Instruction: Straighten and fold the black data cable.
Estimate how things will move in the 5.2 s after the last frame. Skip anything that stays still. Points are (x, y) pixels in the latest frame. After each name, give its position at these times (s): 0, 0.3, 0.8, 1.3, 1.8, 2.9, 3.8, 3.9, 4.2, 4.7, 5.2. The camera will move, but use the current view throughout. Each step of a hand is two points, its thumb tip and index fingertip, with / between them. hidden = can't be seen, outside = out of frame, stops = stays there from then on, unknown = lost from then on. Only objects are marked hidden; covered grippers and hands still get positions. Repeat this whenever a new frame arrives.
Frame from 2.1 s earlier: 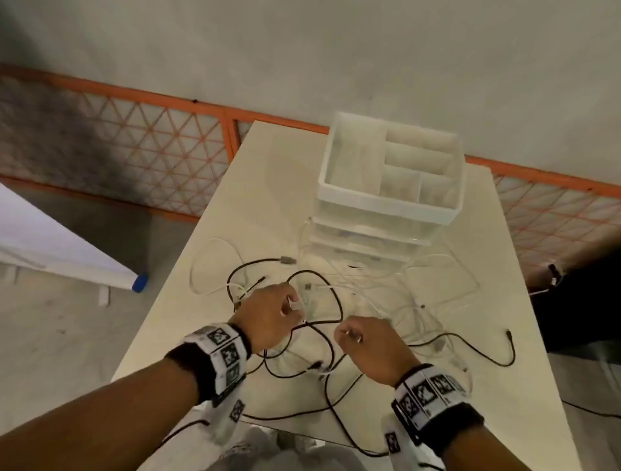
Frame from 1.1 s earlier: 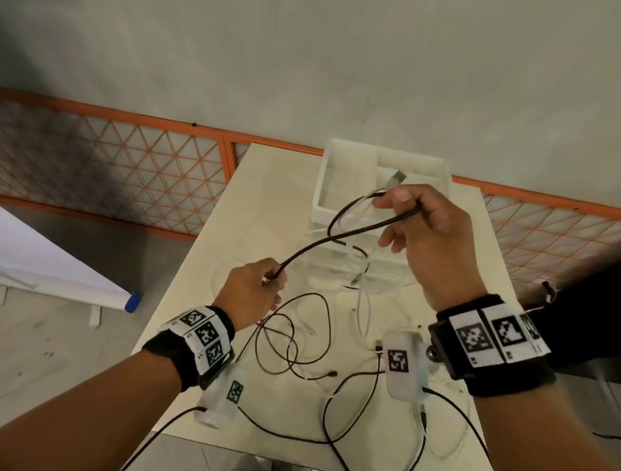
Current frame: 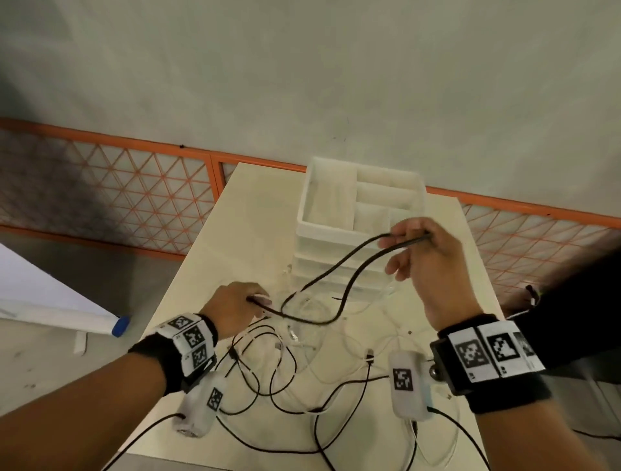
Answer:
black data cables: (349, 284) (344, 242) (340, 276) (378, 241) (374, 265) (372, 303) (368, 324) (371, 325) (377, 328) (356, 311) (383, 312)
left hand: (254, 305)/(270, 307) (232, 286)/(255, 293) (325, 255)/(334, 251) (262, 270)/(266, 293) (361, 305)/(359, 321) (343, 315)/(350, 334) (320, 318)/(322, 330) (321, 319)/(322, 330) (329, 324)/(333, 336) (313, 315)/(318, 326) (325, 283)/(335, 298)
right hand: (414, 239)/(395, 236) (446, 210)/(429, 208) (357, 216)/(339, 224) (452, 199)/(442, 199) (412, 182)/(409, 194) (393, 292)/(385, 285) (347, 408)/(357, 411) (343, 408)/(357, 413) (336, 412)/(350, 410) (376, 290)/(372, 277) (419, 239)/(412, 241)

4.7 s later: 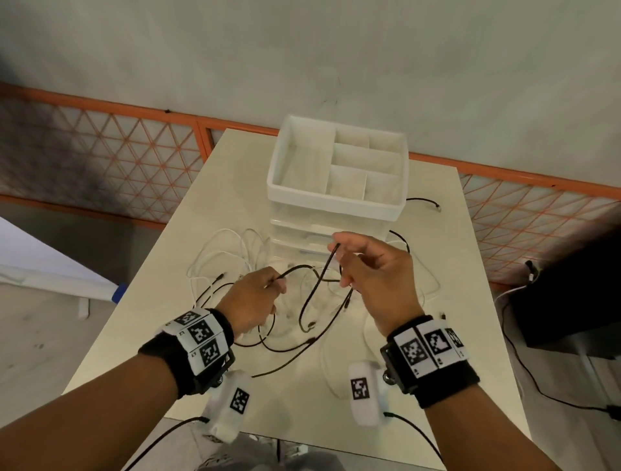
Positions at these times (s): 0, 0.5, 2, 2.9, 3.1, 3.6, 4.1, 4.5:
black data cables: (322, 277) (344, 276) (352, 215) (327, 176) (349, 209) (333, 202) (345, 230) (350, 240)
left hand: (281, 280)/(286, 292) (286, 246)/(296, 262) (290, 253)/(285, 276) (300, 201)/(318, 208) (325, 242)/(335, 253) (292, 241)/(274, 251) (311, 225)/(326, 239) (288, 252)/(299, 269)
right hand: (340, 254)/(335, 241) (385, 201)/(377, 202) (487, 157)/(454, 138) (413, 124)/(383, 140) (430, 79)/(392, 88) (457, 158)/(440, 142) (335, 248)/(339, 198) (434, 222)/(428, 219)

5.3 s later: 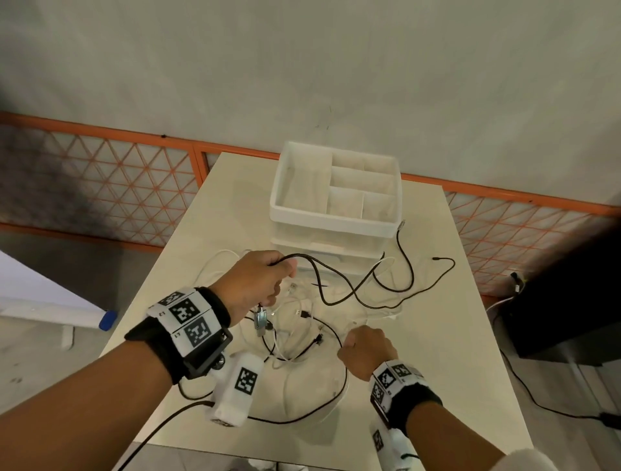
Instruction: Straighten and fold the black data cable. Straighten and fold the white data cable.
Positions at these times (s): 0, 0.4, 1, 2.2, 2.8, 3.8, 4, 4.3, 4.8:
black data cables: (344, 282) (321, 249) (317, 244) (321, 264) (378, 240) (340, 267) (328, 254) (329, 282) (318, 280)
white data cable: (301, 316) (301, 316) (301, 316) (301, 316) (301, 316) (292, 301) (321, 221) (351, 225) (360, 258)
left hand: (292, 261)/(293, 278) (296, 240)/(307, 251) (278, 200)/(280, 219) (291, 228)/(298, 251) (348, 199)/(364, 232) (293, 240)/(302, 251) (287, 239)/(295, 252) (269, 254)/(274, 268) (278, 242)/(284, 257)
right hand: (343, 349)/(347, 353) (341, 263)/(334, 266) (380, 296)/(384, 319) (441, 188)/(435, 183) (350, 294)/(361, 310) (299, 308)/(296, 319) (355, 220)/(345, 228) (436, 196)/(431, 202) (429, 237)/(421, 242)

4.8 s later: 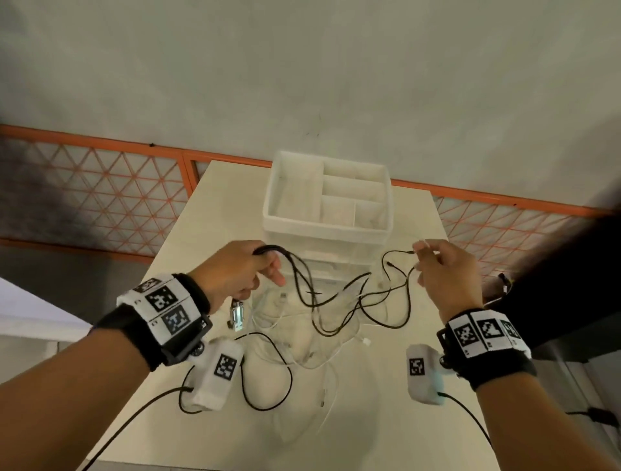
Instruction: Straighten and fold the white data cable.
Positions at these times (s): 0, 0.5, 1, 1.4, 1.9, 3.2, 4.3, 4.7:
black data cables: (312, 289) (317, 262) (334, 260) (316, 276) (322, 239) (383, 234) (333, 297) (344, 283)
white data cable: (354, 267) (365, 262) (352, 236) (389, 243) (366, 244) (388, 236) (334, 303) (359, 305)
left hand: (272, 253)/(278, 267) (266, 215)/(276, 228) (301, 216)/(301, 235) (264, 218)/(268, 237) (249, 215)/(257, 229) (353, 203)/(372, 238) (282, 316)/(292, 328) (300, 287)/(300, 294)
right hand: (420, 243)/(412, 249) (392, 251)/(373, 249) (372, 252)/(370, 259) (439, 229)/(430, 254) (437, 239)/(441, 237) (378, 266)/(391, 285) (342, 313)/(339, 282) (354, 350)/(341, 326)

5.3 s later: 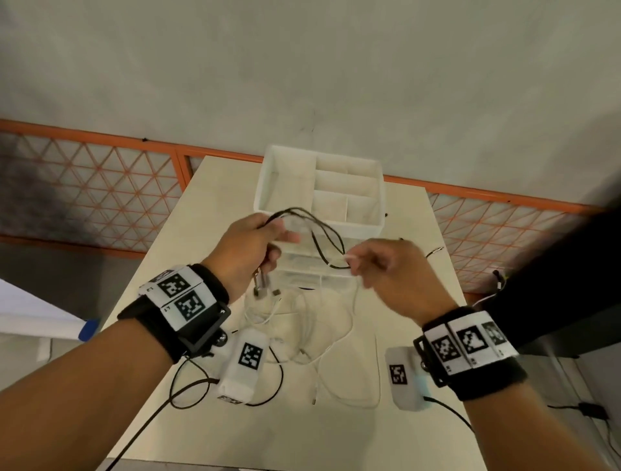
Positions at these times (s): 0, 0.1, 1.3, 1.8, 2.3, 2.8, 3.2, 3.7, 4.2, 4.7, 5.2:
black data cables: (325, 228) (332, 205) (329, 254) (369, 276) (341, 219) (363, 272) (345, 273) (358, 253) (341, 283) (328, 277) (346, 260)
white data cable: (351, 301) (339, 286) (369, 261) (369, 229) (345, 227) (359, 248) (334, 233) (353, 243) (357, 243) (324, 262) (346, 262)
left hand: (281, 222)/(284, 231) (306, 209)/(309, 220) (289, 223)/(289, 236) (333, 263)/(332, 276) (341, 225)/(341, 233) (335, 253)/(332, 263) (311, 239)/(309, 252) (331, 234)/(330, 247) (295, 256)/(297, 268) (287, 246)/(290, 258) (310, 257)/(295, 282)
right hand: (357, 257)/(346, 257) (341, 262)/(332, 266) (386, 243)/(379, 238) (407, 196)/(424, 169) (351, 240)/(347, 206) (384, 217)/(372, 205) (399, 243)/(407, 202) (376, 234)/(368, 224) (421, 202)/(418, 214) (390, 308)/(389, 262) (385, 263)/(385, 265)

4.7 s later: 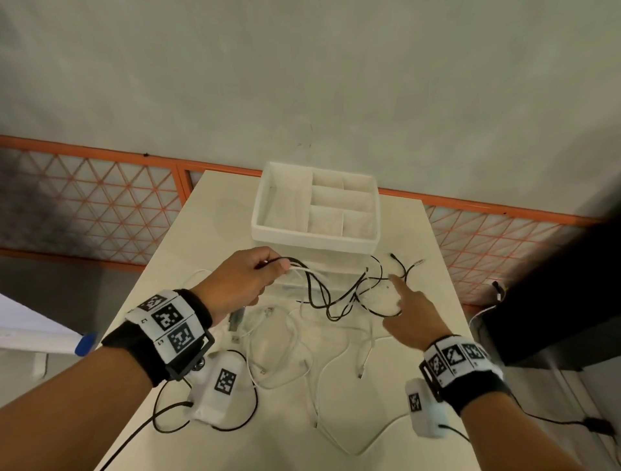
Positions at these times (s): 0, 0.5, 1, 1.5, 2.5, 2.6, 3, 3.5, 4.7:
black data cables: (325, 291) (342, 274) (335, 290) (331, 299) (302, 286) (301, 292) (296, 291) (331, 268) (324, 313)
white data cable: (320, 277) (342, 277) (335, 294) (331, 303) (319, 272) (318, 267) (306, 282) (329, 275) (325, 317)
left hand: (284, 261)/(287, 273) (306, 273)/(291, 297) (287, 305)/(288, 318) (289, 316)/(285, 331) (255, 256)/(244, 273) (249, 261)/(237, 279) (249, 269)/(244, 285) (322, 244)/(296, 276) (273, 333)/(267, 350)
right hand: (388, 322)/(386, 275) (382, 276)/(382, 278) (346, 358)/(349, 356) (325, 387)/(324, 391) (387, 278)/(395, 299) (396, 239)/(401, 255) (397, 268)/(397, 249) (308, 298)/(317, 306) (376, 304)/(372, 295)

